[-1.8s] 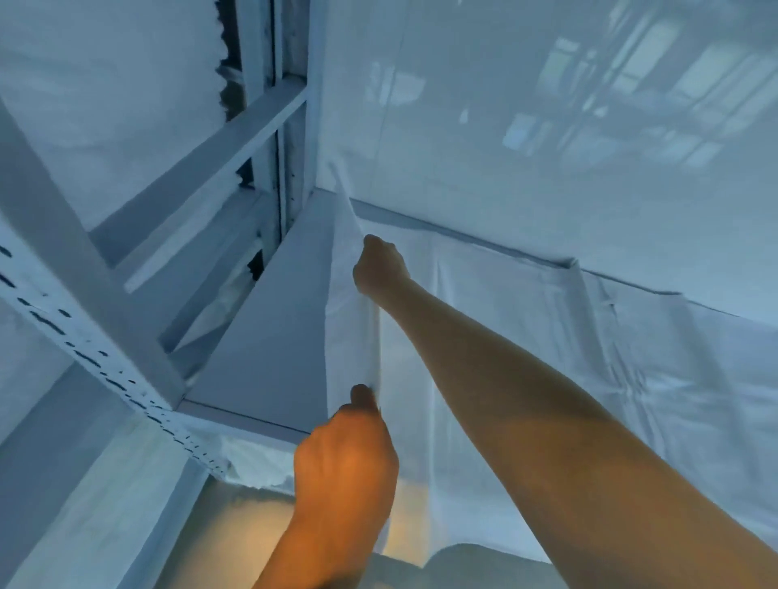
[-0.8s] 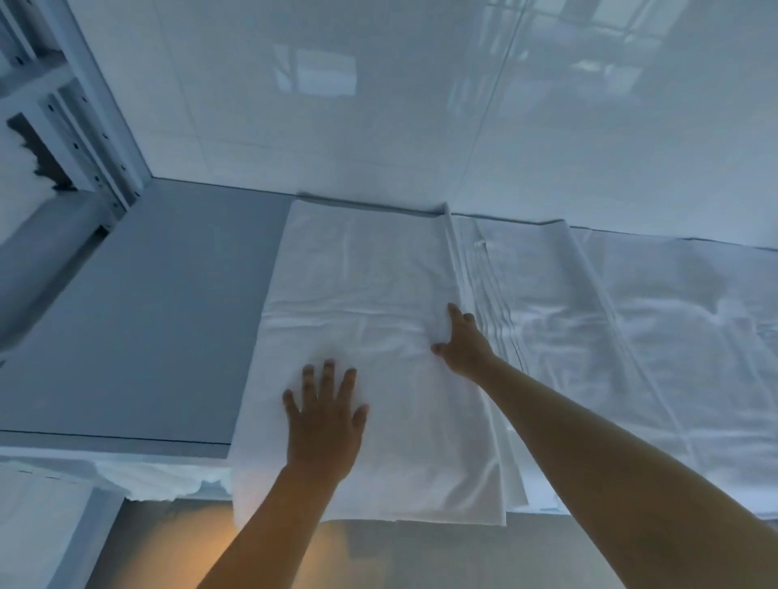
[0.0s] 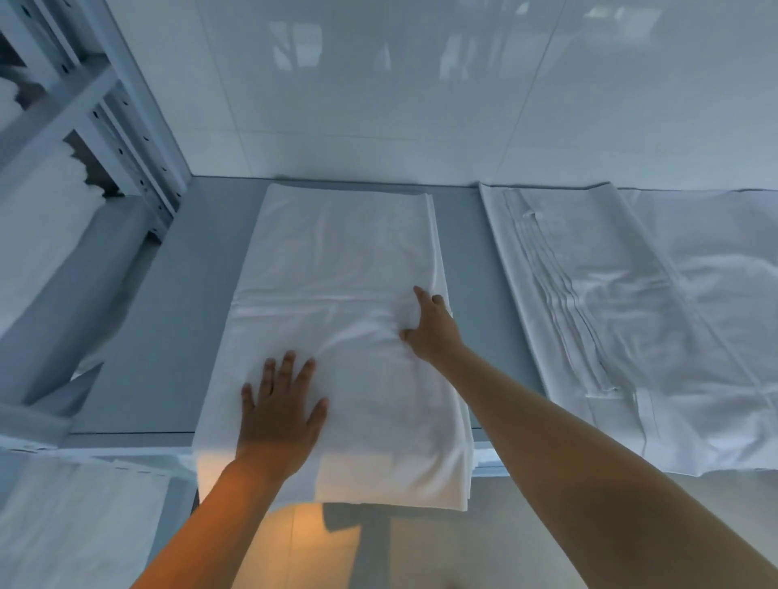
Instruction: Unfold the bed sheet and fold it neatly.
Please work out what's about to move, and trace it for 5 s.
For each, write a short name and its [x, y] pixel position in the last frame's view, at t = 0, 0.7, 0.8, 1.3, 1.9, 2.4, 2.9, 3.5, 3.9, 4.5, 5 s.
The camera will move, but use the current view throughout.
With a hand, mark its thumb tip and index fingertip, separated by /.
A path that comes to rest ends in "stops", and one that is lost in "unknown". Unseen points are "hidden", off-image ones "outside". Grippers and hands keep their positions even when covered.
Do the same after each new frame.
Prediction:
white bed sheet: [340, 322] [356, 326] [356, 324] [364, 331] [366, 359] [366, 374] [365, 372] [358, 365] [352, 172] [354, 324] [356, 328]
left hand: [321, 397]/[309, 358] [364, 402]/[357, 364] [365, 404]/[357, 364] [343, 416]/[342, 377] [315, 380]/[313, 340] [309, 461]/[311, 408] [290, 470]/[306, 404] [261, 373]/[258, 350] [157, 221]/[195, 154] [307, 379]/[310, 345] [281, 364]/[281, 327]
right hand: [404, 331]/[420, 289] [459, 350]/[466, 321] [451, 344]/[455, 313] [391, 329]/[399, 295] [386, 378]/[394, 336] [397, 453]/[401, 401] [402, 463]/[404, 389] [421, 374]/[404, 341] [445, 189]/[409, 149] [330, 371]/[329, 331] [387, 324]/[398, 293]

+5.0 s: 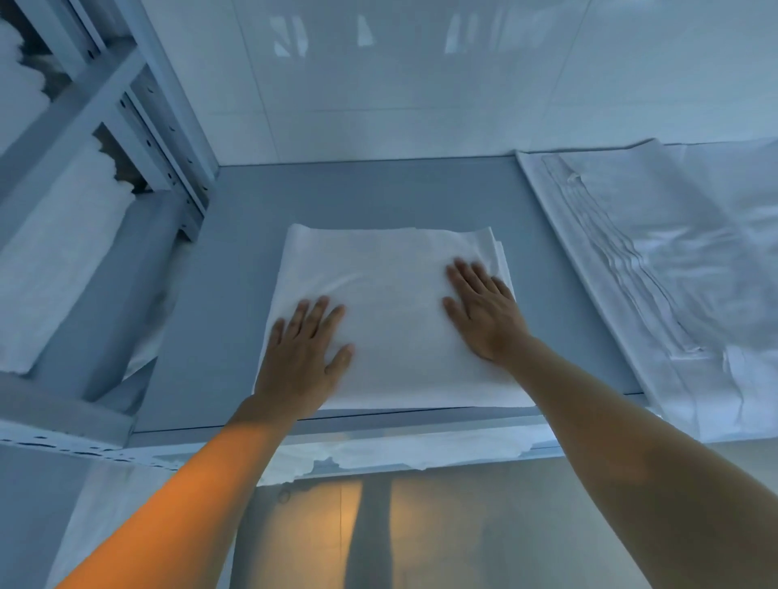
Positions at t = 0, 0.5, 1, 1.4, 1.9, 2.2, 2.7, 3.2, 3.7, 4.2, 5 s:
white bed sheet: [395, 313] [379, 331] [370, 325] [321, 306] [292, 265] [279, 263] stops
white bed sheet: [703, 275] [703, 275] [703, 275] [703, 275] [703, 275] [703, 275] [703, 275] [682, 287] [606, 299] [578, 298] [546, 303]
left hand: [345, 346]/[337, 309] [387, 362]/[368, 328] [330, 327]/[338, 295] [298, 352]/[282, 316] [256, 312]/[247, 278] [365, 299]/[362, 272] [679, 285]/[665, 257] [685, 313]/[670, 284] [585, 337]/[577, 304] [599, 328]/[583, 297] [672, 302]/[642, 268]
right hand: [448, 297]/[454, 264] [433, 345]/[458, 313] [412, 324]/[414, 283] [348, 313]/[366, 277] [309, 287]/[329, 256] [418, 287]/[420, 255] [699, 282]/[699, 252] [701, 308]/[695, 274] [601, 334]/[603, 296] [641, 307]/[639, 272] [765, 279]/[762, 249]

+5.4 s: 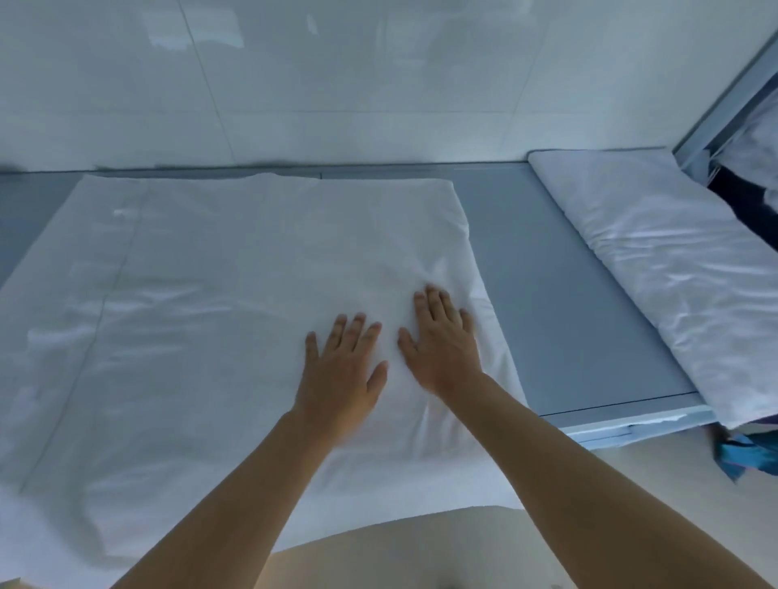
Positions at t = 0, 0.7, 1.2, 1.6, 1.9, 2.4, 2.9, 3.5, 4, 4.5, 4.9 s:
white bed sheet: [255, 340] [297, 346] [307, 341] [300, 341] [251, 346] [96, 362] outside [78, 387] [179, 378] [118, 399] [68, 400]
left hand: [382, 362]/[373, 322] [471, 368]/[440, 333] [499, 396]/[469, 368] [491, 384]/[485, 368] [462, 392]/[460, 383] [190, 389]/[194, 368] outside outside [69, 461]/[45, 443] [20, 502]/outside outside
right hand: [405, 327]/[423, 291] [447, 262]/[457, 236] [452, 248]/[468, 236] [460, 233]/[465, 238] [431, 200]/[432, 206] [289, 132]/[286, 132] outside/[12, 166] [123, 315]/[144, 277] [206, 298]/[231, 273] [109, 296]/[119, 302] [65, 272]/[79, 267]

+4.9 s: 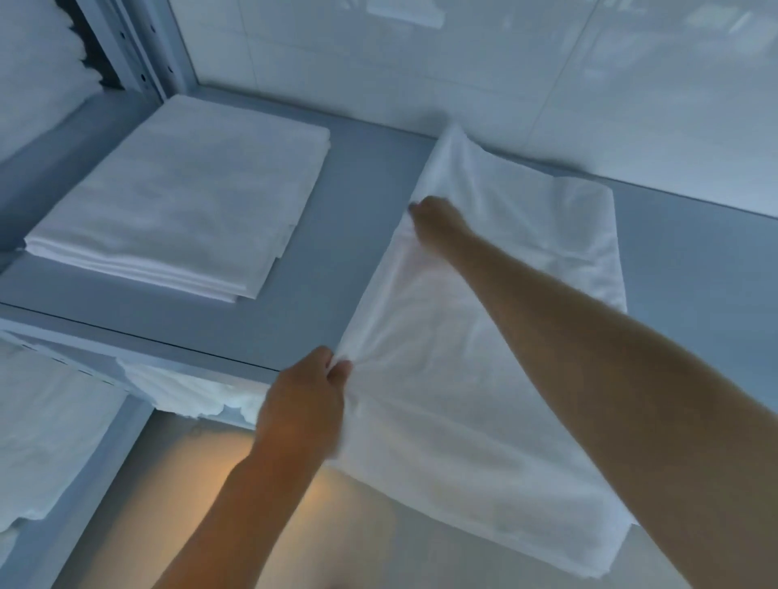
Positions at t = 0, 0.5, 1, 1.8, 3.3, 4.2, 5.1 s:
white bed sheet: [486, 340] [490, 336] [520, 346] [517, 343] [525, 367] [722, 235] [566, 336]
left hand: [341, 355]/[325, 385] [338, 414]/[310, 425] [474, 365]/[469, 320] [482, 293]/[468, 258] [454, 464]/[480, 366] [625, 146]/[700, 75] [559, 338]/[555, 301]
right hand: [425, 221]/[424, 219] [410, 269]/[413, 236] [521, 282]/[525, 251] [583, 285]/[582, 254] [583, 482]/[599, 399] outside [576, 342]/[577, 300]

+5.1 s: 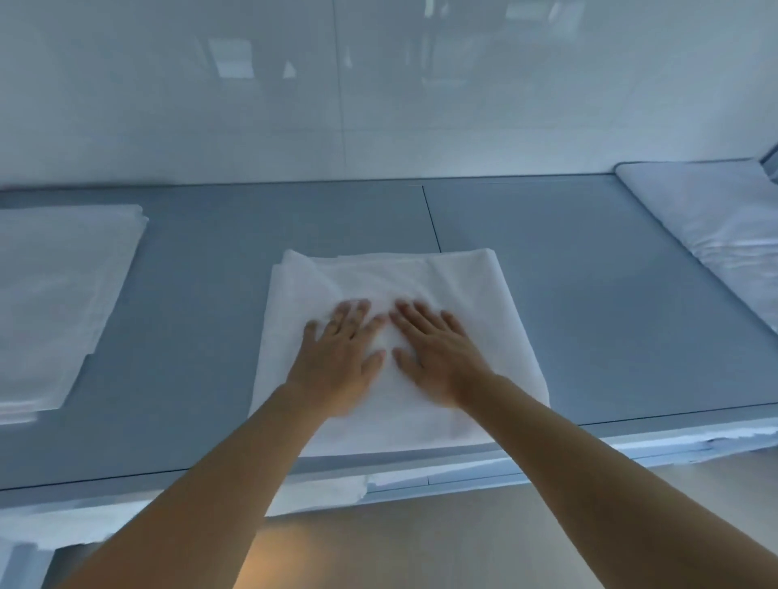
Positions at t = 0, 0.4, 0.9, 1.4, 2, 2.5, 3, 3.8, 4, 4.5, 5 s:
white bed sheet: [391, 342] [394, 346] [391, 356] [377, 359] [390, 351] [382, 334] [375, 335] [324, 354] [271, 328] [47, 243] [54, 312]
left hand: [380, 347]/[376, 312] [339, 319]/[313, 290] [350, 331]/[336, 299] [329, 312]/[305, 284] [333, 345]/[300, 315] [347, 350]/[298, 330] [346, 324]/[276, 320] [245, 329]/[224, 326] [152, 305]/[131, 298] outside outside
right hand: [399, 346]/[396, 305] [428, 310]/[437, 275] [425, 328]/[438, 291] [420, 330]/[413, 291] [382, 373]/[401, 330] [424, 321]/[408, 289] [441, 313]/[475, 288] [359, 334]/[389, 301] [280, 312]/[316, 274] outside/[12, 162] outside/[51, 281]

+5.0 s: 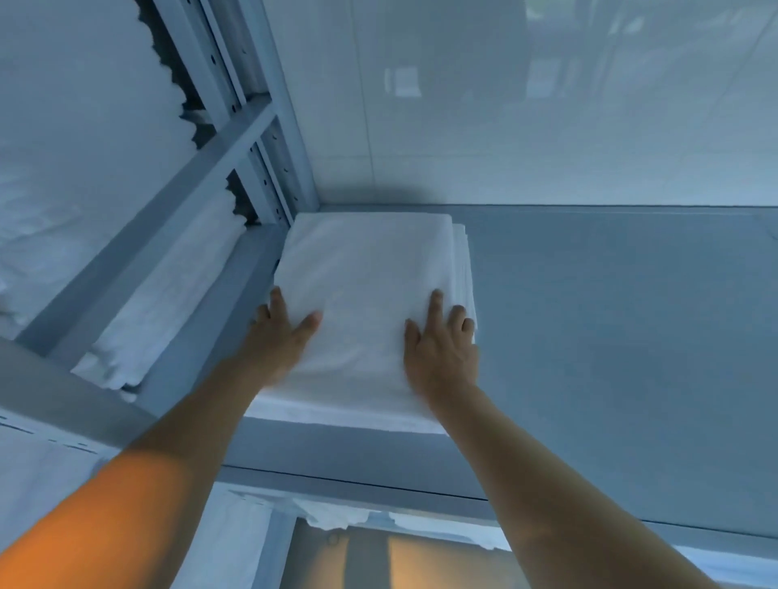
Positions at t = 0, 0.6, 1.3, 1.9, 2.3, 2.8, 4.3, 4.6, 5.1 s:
white bed sheet: [362, 313] [357, 284] [357, 284] [357, 284] hidden hidden hidden hidden hidden
left hand: [321, 309]/[274, 287] [445, 319]/[423, 282] outside outside outside outside outside outside outside
right hand: [412, 322]/[443, 293] [525, 344]/[549, 306] outside outside outside outside outside outside outside

